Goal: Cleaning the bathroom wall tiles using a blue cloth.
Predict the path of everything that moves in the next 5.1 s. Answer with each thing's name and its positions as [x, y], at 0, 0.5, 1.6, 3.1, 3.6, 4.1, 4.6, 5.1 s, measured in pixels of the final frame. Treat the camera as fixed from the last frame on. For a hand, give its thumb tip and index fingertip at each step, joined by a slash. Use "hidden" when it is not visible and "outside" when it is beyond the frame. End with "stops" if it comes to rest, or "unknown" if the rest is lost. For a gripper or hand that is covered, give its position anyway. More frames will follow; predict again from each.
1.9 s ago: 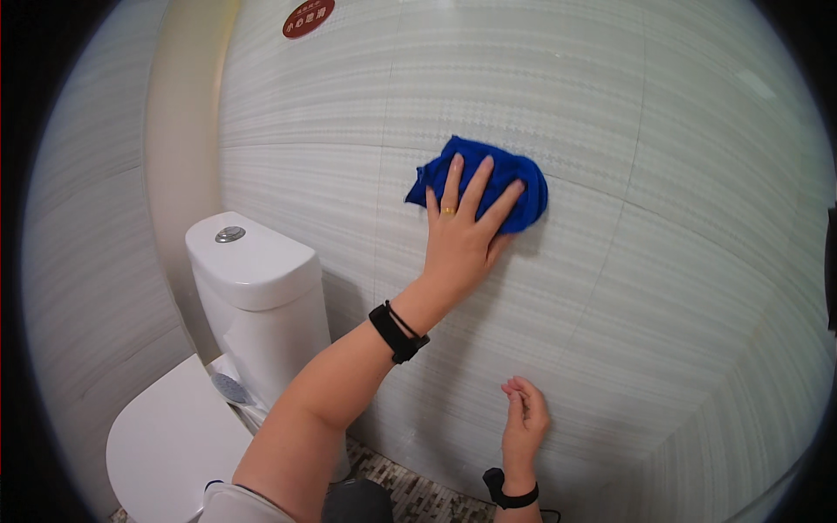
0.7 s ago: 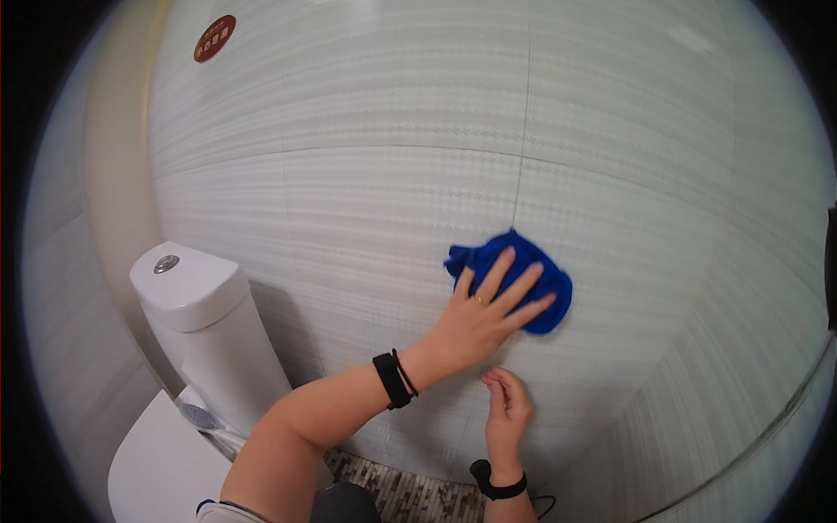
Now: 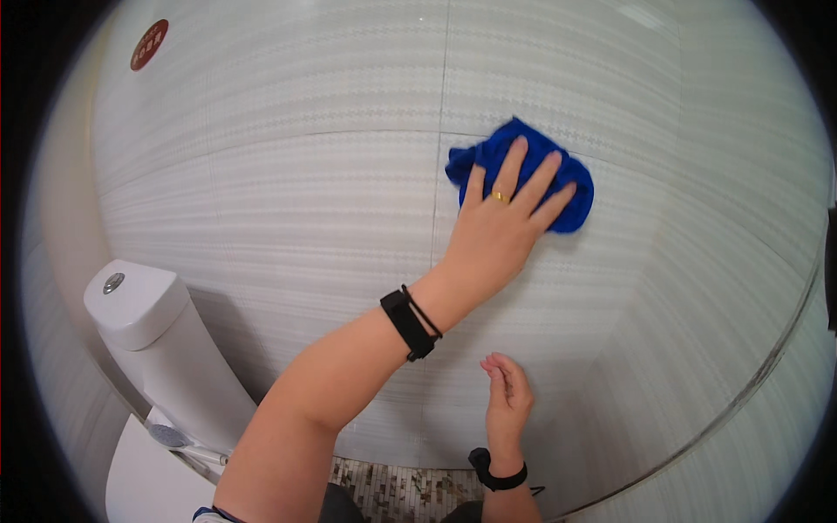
blue cloth: [522, 177] [539, 272] [627, 150] [544, 364] [532, 273] [470, 364] [430, 288] [405, 342]
left hand: [531, 217]/[571, 192] [545, 311]/[581, 288] [642, 192]/[669, 167] [538, 388]/[574, 373] [532, 307]/[574, 288] [468, 387]/[505, 374] [447, 322]/[474, 295] [417, 366]/[437, 344]
right hand: [500, 371]/[498, 359] [524, 362]/[526, 348] [550, 379]/[549, 368] [544, 416]/[541, 405] [527, 409]/[524, 397] [493, 403]/[487, 396] [466, 384]/[463, 371] [444, 385]/[441, 375]

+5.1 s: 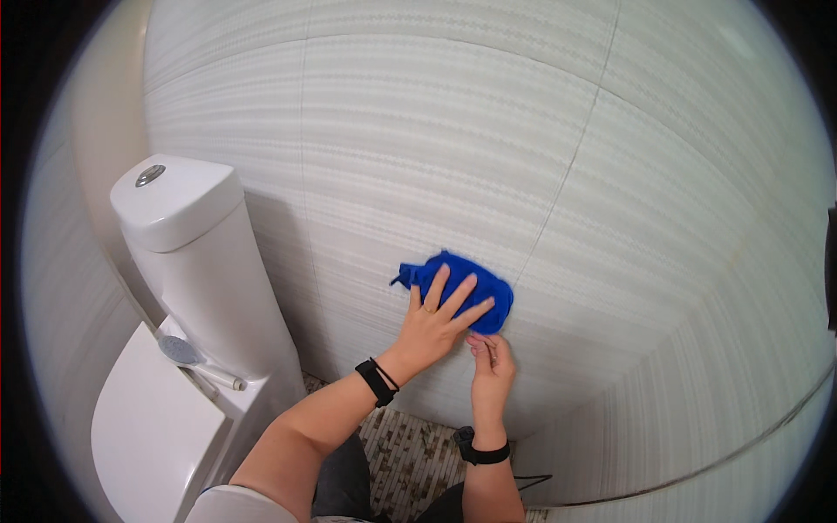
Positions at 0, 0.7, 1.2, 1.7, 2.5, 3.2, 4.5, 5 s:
blue cloth: [459, 290] [407, 287] [383, 186] [362, 276] [320, 238] [308, 293] [343, 324] [400, 300]
left hand: [463, 317]/[491, 300] [428, 315]/[441, 291] [413, 221]/[414, 181] [393, 294]/[385, 267] [358, 251]/[329, 221] [332, 300]/[303, 293] [369, 329]/[343, 316] [428, 326]/[424, 300]
right hand: [484, 342]/[483, 332] [457, 328]/[454, 318] [443, 324]/[441, 311] [431, 325]/[429, 314] [435, 325]/[433, 315] [425, 349]/[422, 339] [437, 412]/[435, 404] [449, 408]/[446, 401]

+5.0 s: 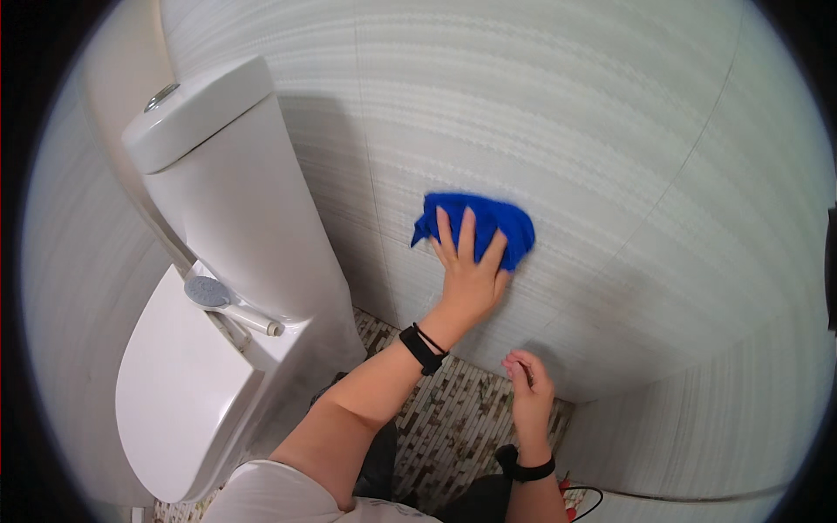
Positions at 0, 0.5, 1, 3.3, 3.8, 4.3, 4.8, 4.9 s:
blue cloth: [476, 229] [490, 287] [547, 270] [713, 312] [621, 372] [608, 369] [619, 368] [582, 369]
left hand: [508, 264]/[507, 231] [509, 320]/[524, 299] [549, 300]/[584, 296] [700, 342]/[729, 342] [601, 389]/[622, 388] [591, 389]/[614, 388] [603, 385]/[624, 383] [565, 384]/[591, 383]
right hand: [520, 365]/[517, 356] [515, 360]/[513, 349] [545, 361]/[543, 350] [629, 415]/[633, 404] [628, 427]/[629, 415] [608, 423]/[605, 411] [603, 420]/[601, 408] [602, 421]/[598, 408]

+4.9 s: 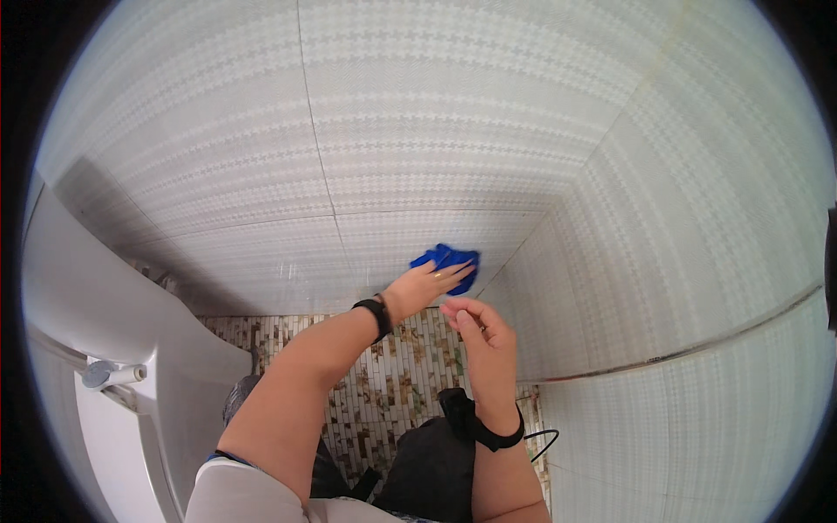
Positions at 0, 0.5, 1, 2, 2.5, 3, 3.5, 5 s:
blue cloth: [447, 268] [457, 221] [393, 275] [336, 234] [325, 280] [290, 232] [276, 258] [247, 296]
left hand: [437, 291]/[464, 277] [454, 248]/[489, 231] [385, 297]/[408, 288] [337, 256]/[367, 242] [318, 302]/[343, 291] [302, 248]/[319, 235] [293, 273]/[296, 251] [249, 288]/[246, 301]
right hand: [466, 314]/[456, 301] [455, 313]/[446, 303] [443, 316]/[434, 306] [379, 324]/[373, 318] [372, 337]/[366, 332] [358, 340]/[352, 335] [356, 353]/[350, 348] [336, 361]/[332, 354]

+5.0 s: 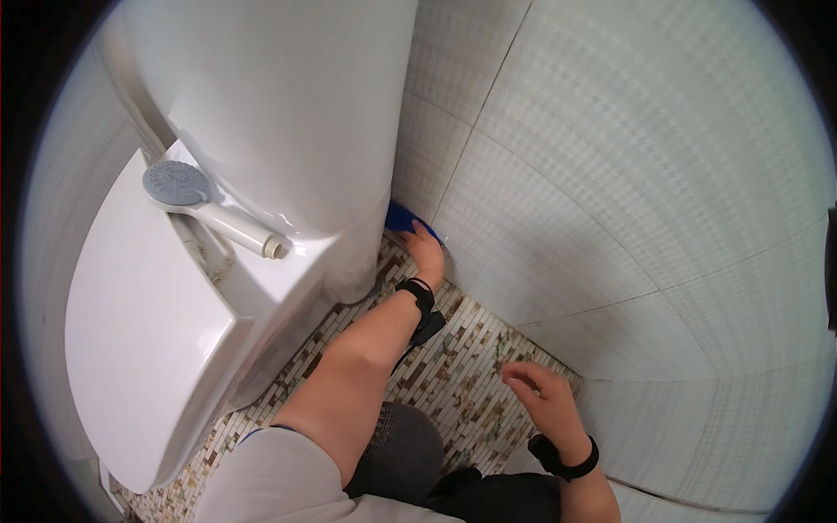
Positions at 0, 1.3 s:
blue cloth: [408, 221] [451, 257]
left hand: [421, 217]/[400, 222] [466, 254]/[457, 252]

